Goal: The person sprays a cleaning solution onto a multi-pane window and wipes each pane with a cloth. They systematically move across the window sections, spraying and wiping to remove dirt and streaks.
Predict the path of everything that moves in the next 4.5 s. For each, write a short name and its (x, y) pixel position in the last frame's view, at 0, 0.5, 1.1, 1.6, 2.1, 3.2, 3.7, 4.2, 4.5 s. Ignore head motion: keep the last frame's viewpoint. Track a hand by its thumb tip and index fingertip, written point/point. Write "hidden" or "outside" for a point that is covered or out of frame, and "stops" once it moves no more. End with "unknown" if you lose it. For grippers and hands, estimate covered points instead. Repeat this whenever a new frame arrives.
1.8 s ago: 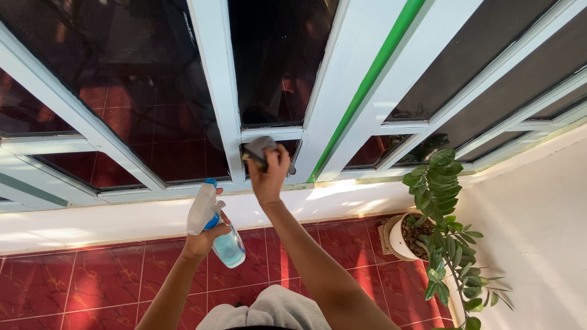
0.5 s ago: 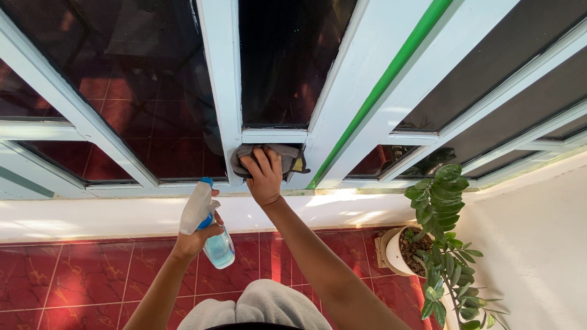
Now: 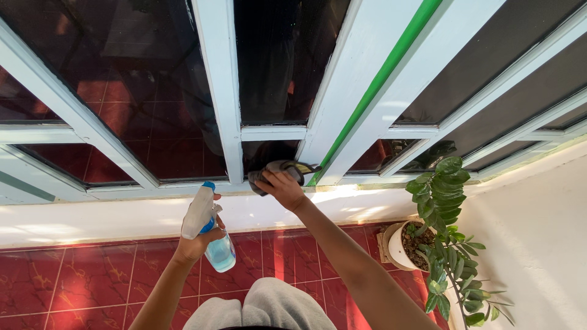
clear spray bottle with blue cleaner: (212, 234) (210, 230) (197, 240) (201, 241) (207, 244) (344, 234) (420, 174) (462, 161) (486, 120)
gray and yellow cleaning cloth: (278, 175) (288, 151) (282, 172) (269, 154) (295, 157) (375, 205) (402, 139) (384, 111) (401, 47)
left hand: (224, 236)/(218, 200) (220, 234)/(215, 195) (209, 242)/(202, 203) (213, 244)/(206, 205) (219, 247)/(214, 207) (357, 230)/(355, 205) (448, 192)/(426, 164) (416, 131)/(400, 115) (437, 48)/(417, 47)
right hand: (269, 188)/(256, 181) (280, 159)/(280, 141) (287, 169)/(298, 166) (283, 147)/(292, 146) (321, 158)/(320, 145) (391, 201)/(392, 163) (420, 185)/(408, 160) (514, 138)/(458, 107) outside/(496, 44)

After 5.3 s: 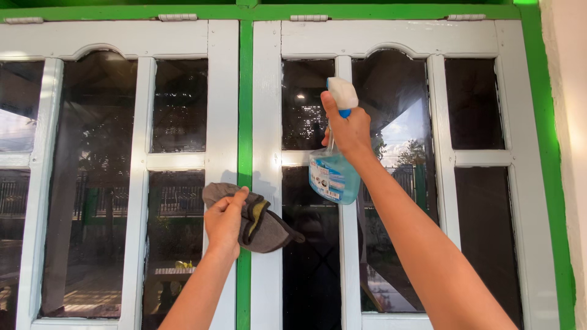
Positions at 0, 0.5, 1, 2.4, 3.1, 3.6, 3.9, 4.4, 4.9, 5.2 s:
clear spray bottle with blue cleaner: (336, 151) (342, 191) (347, 205) (260, 196) (264, 183) (273, 165) (273, 174) (274, 176) stops
gray and yellow cleaning cloth: (252, 218) (260, 231) (264, 233) (344, 119) (328, 134) (322, 85) (320, 76) (337, 115) (328, 87) (315, 94)
left hand: (245, 191)/(244, 208) (256, 203)/(255, 222) (268, 214)/(271, 224) (253, 167)/(263, 169) (258, 156)/(273, 158) (269, 139)/(272, 139) (269, 148)/(277, 148) (270, 151)/(276, 150) stops
right hand: (325, 96)/(328, 121) (340, 127)/(334, 155) (353, 148)/(343, 171) (321, 116)/(320, 92) (308, 162)/(296, 134) (292, 107)/(292, 80) (291, 91)/(289, 68) (306, 132)/(304, 114) (299, 99)/(296, 73) (285, 113)/(281, 87)

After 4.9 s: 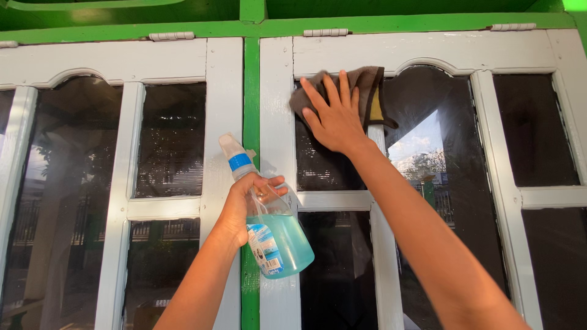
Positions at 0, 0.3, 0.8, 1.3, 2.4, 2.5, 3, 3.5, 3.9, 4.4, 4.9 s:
clear spray bottle with blue cleaner: (267, 214) (266, 218) (256, 236) (231, 267) outside outside outside outside outside outside outside
gray and yellow cleaning cloth: (341, 99) (325, 108) (341, 177) (363, 180) outside outside outside outside outside outside outside
left hand: (263, 182)/(270, 180) (262, 184)/(273, 182) (248, 203)/(267, 197) (225, 230)/(247, 221) outside outside outside outside outside outside outside
right hand: (304, 113)/(301, 81) (287, 131)/(282, 98) (312, 224)/(292, 189) (316, 186)/(318, 157) (278, 311)/(288, 281) (284, 328)/(291, 298) outside (395, 329)/(356, 329) (377, 308)/(359, 298) outside outside

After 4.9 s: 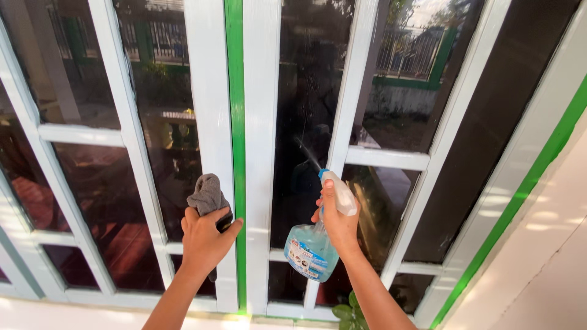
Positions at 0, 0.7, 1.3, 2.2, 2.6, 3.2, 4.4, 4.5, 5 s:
clear spray bottle with blue cleaner: (319, 233) (312, 302) (272, 285) (260, 167) (254, 144) (252, 151) (250, 183) (252, 184) (241, 197)
gray and yellow cleaning cloth: (209, 204) (209, 236) (253, 242) (370, 34) outside (326, 99) (306, 154) (313, 121) (306, 142)
left hand: (242, 226)/(226, 213) (245, 262)/(227, 247) (283, 271)/(276, 251) (261, 135)/(261, 116) (254, 107)/(255, 93) (257, 116)/(258, 106) (251, 155)/(255, 143) (252, 155)/(257, 145) (240, 174)/(245, 150)
right hand: (327, 182)/(321, 185) (310, 250)/(307, 257) (248, 276)/(266, 235) (357, 39)/(386, 34) (284, 2)/outside (296, 118)/(285, 93) (286, 162)/(284, 138) (291, 130)/(293, 102) (283, 147)/(287, 123)

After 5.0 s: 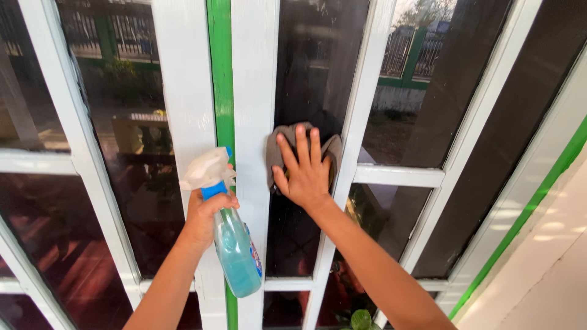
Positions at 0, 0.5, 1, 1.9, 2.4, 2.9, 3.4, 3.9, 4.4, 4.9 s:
clear spray bottle with blue cleaner: (229, 227) (227, 249) (234, 257) (241, 269) (225, 281) (218, 302) outside outside outside outside
gray and yellow cleaning cloth: (304, 158) (295, 229) (302, 192) (290, 265) (280, 278) (268, 292) (246, 311) (247, 316) outside outside
left hand: (227, 200)/(231, 169) (229, 224)/(234, 191) (234, 235)/(239, 202) (244, 251)/(248, 215) (228, 265)/(235, 228) (220, 289)/(232, 248) outside/(229, 329) outside/(269, 325) outside outside
right hand: (276, 164)/(281, 136) (276, 240)/(272, 220) (280, 199)/(281, 177) (277, 285)/(276, 261) (268, 291)/(275, 263) (276, 289)/(271, 267) (247, 312)/(258, 272) outside/(259, 309) outside/(286, 322) (275, 318)/(287, 322)

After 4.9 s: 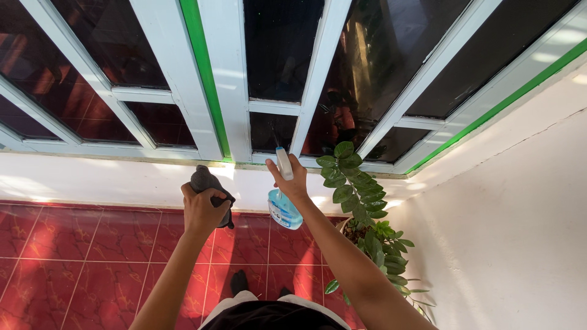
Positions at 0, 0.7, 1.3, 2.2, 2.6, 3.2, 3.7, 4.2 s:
clear spray bottle with blue cleaner: (284, 193) (254, 210) (241, 207) (201, 202) (211, 197) (206, 198) (200, 200) (208, 198)
gray and yellow cleaning cloth: (210, 190) (239, 186) (276, 166) (257, 139) (268, 135) (268, 143) (257, 161) (272, 146)
left hand: (228, 205)/(221, 197) (264, 209)/(262, 190) (248, 211)/(244, 169) (206, 206)/(207, 176) (218, 201)/(220, 172) (214, 204)/(216, 175) (208, 207)/(211, 178) (215, 205)/(217, 177)
right hand: (267, 161)/(278, 165) (233, 211)/(252, 180) (287, 166)/(291, 165) (245, 141)/(257, 133) (258, 139)/(271, 135) (255, 145)/(267, 139) (255, 170)/(252, 166) (272, 152)/(271, 148)

